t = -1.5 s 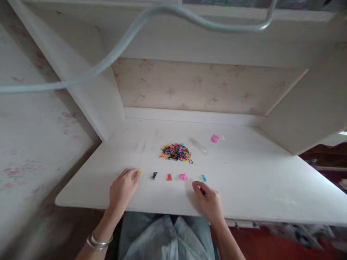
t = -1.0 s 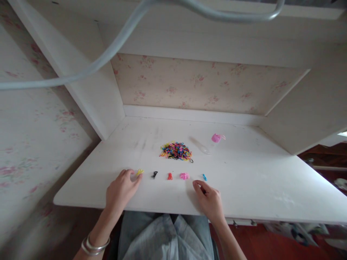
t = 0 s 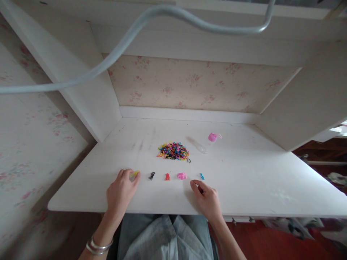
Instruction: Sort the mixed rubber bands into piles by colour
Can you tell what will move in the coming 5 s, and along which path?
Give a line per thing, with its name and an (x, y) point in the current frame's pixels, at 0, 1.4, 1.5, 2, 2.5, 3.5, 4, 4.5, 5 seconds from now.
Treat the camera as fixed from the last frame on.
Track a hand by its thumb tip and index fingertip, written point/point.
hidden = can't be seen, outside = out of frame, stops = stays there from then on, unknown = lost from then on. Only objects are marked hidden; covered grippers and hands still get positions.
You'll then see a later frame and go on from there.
yellow rubber band: hidden (185, 158) (185, 158) (185, 162) (160, 184) (138, 175) hidden hidden hidden
red rubber band: hidden hidden hidden hidden hidden hidden (160, 156) (158, 156) (170, 177)
left hand: (138, 174)/(131, 173) (145, 188)/(142, 195) (146, 187)/(143, 194) (147, 187)/(144, 194) (159, 189)/(162, 188) (142, 174)/(142, 173) (157, 155)/(157, 156) (156, 153)/(156, 155) (170, 168)/(169, 169)
right hand: (193, 183)/(191, 185) (186, 159)/(186, 163) (187, 159)/(187, 163) (186, 164)/(184, 166) (165, 191)/(160, 190) (182, 188)/(178, 188) (182, 187)/(178, 188) (182, 188)/(178, 189) (186, 188)/(183, 187)

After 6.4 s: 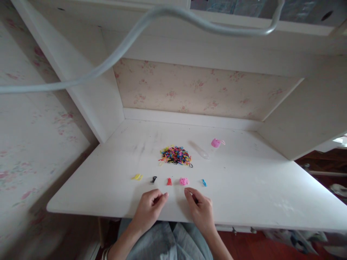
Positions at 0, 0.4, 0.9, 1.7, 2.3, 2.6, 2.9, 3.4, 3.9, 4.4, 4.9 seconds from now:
yellow rubber band: hidden hidden (160, 161) (140, 174) hidden hidden hidden hidden hidden hidden hidden
red rubber band: hidden hidden hidden (159, 159) (161, 160) (161, 158) (158, 153) (168, 179) (165, 180) hidden hidden
left hand: (167, 195)/(158, 207) (165, 195)/(155, 209) (165, 195)/(155, 209) (163, 197)/(152, 209) (158, 162)/(157, 162) (160, 158)/(159, 161) (154, 155)/(154, 157) (166, 179)/(164, 183) (150, 181)/(151, 180) (127, 178)/(127, 176) (128, 179)/(128, 178)
right hand: (187, 192)/(184, 192) (171, 178)/(169, 178) (164, 166)/(162, 167) (148, 175)/(144, 176) (210, 190)/(209, 192) (208, 190)/(207, 192) (210, 189)/(208, 192) (209, 190)/(207, 192) (210, 190)/(208, 192) (165, 182)/(162, 182) (169, 172)/(165, 172)

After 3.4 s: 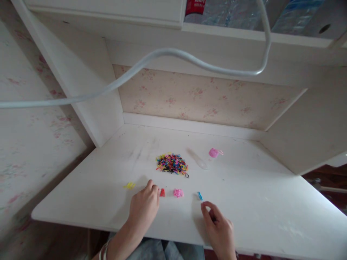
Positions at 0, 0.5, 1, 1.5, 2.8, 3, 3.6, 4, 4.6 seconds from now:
red rubber band: hidden hidden hidden hidden hidden (161, 164) (158, 190) (160, 192) hidden
left hand: (159, 191)/(156, 195) (141, 192)/(142, 191) (118, 187)/(118, 185) (118, 188)/(119, 187) (119, 190)/(120, 188) (119, 189)/(120, 188) (120, 190)/(121, 188) (120, 190)/(121, 187) (149, 180)/(149, 180)
right hand: (203, 207)/(202, 208) (204, 207)/(203, 208) (156, 194)/(154, 194) (162, 183)/(158, 182) (157, 167)/(157, 170) (162, 165)/(161, 164) (160, 189)/(160, 193) (165, 192)/(163, 196) (183, 205)/(181, 208)

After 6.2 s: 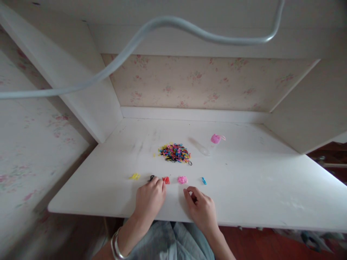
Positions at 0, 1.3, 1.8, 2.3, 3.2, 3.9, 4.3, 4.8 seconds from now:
black rubber band: (190, 163) (190, 163) (191, 163) (152, 195) (158, 190) (151, 179) (150, 179) hidden
left hand: (164, 182)/(162, 188) (128, 182)/(129, 177) (118, 184)/(119, 181) (146, 200)/(152, 196) (154, 195)/(156, 197) (148, 180)/(148, 184) (144, 184)/(148, 180) (142, 182)/(146, 177)
right hand: (186, 191)/(185, 193) (193, 169)/(194, 168) (194, 166)/(193, 167) (155, 195)/(152, 204) (177, 193)/(172, 194) (188, 191)/(184, 194) stops

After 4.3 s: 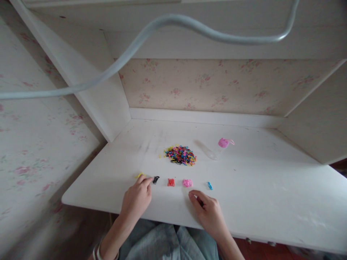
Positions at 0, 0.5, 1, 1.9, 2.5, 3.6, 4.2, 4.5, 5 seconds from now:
black rubber band: hidden hidden hidden hidden hidden (188, 157) (162, 176) (154, 179) hidden
left hand: (149, 185)/(153, 180) (148, 182)/(151, 178) (147, 186)/(151, 183) (147, 187)/(150, 183) (147, 187)/(151, 183) (148, 187)/(152, 183) (139, 181)/(141, 179) stops
right hand: (193, 194)/(189, 198) (192, 193)/(189, 197) (180, 169)/(181, 167) (179, 163)/(181, 167) (181, 161)/(183, 165) (186, 157)/(186, 163) (164, 181)/(162, 183) (156, 182)/(157, 185) (168, 188)/(166, 189)

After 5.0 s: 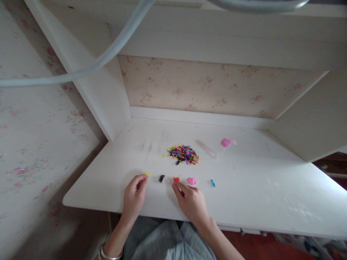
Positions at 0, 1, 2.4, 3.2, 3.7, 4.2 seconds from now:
black rubber band: (178, 162) (179, 161) (163, 179) hidden hidden hidden
left hand: (146, 179)/(148, 178) (176, 162)/(176, 164) (160, 180)/(161, 179) (157, 183)/(158, 181) (155, 183)/(156, 182) (155, 185)/(157, 183)
right hand: (176, 186)/(174, 187) (205, 191)/(201, 192) stops

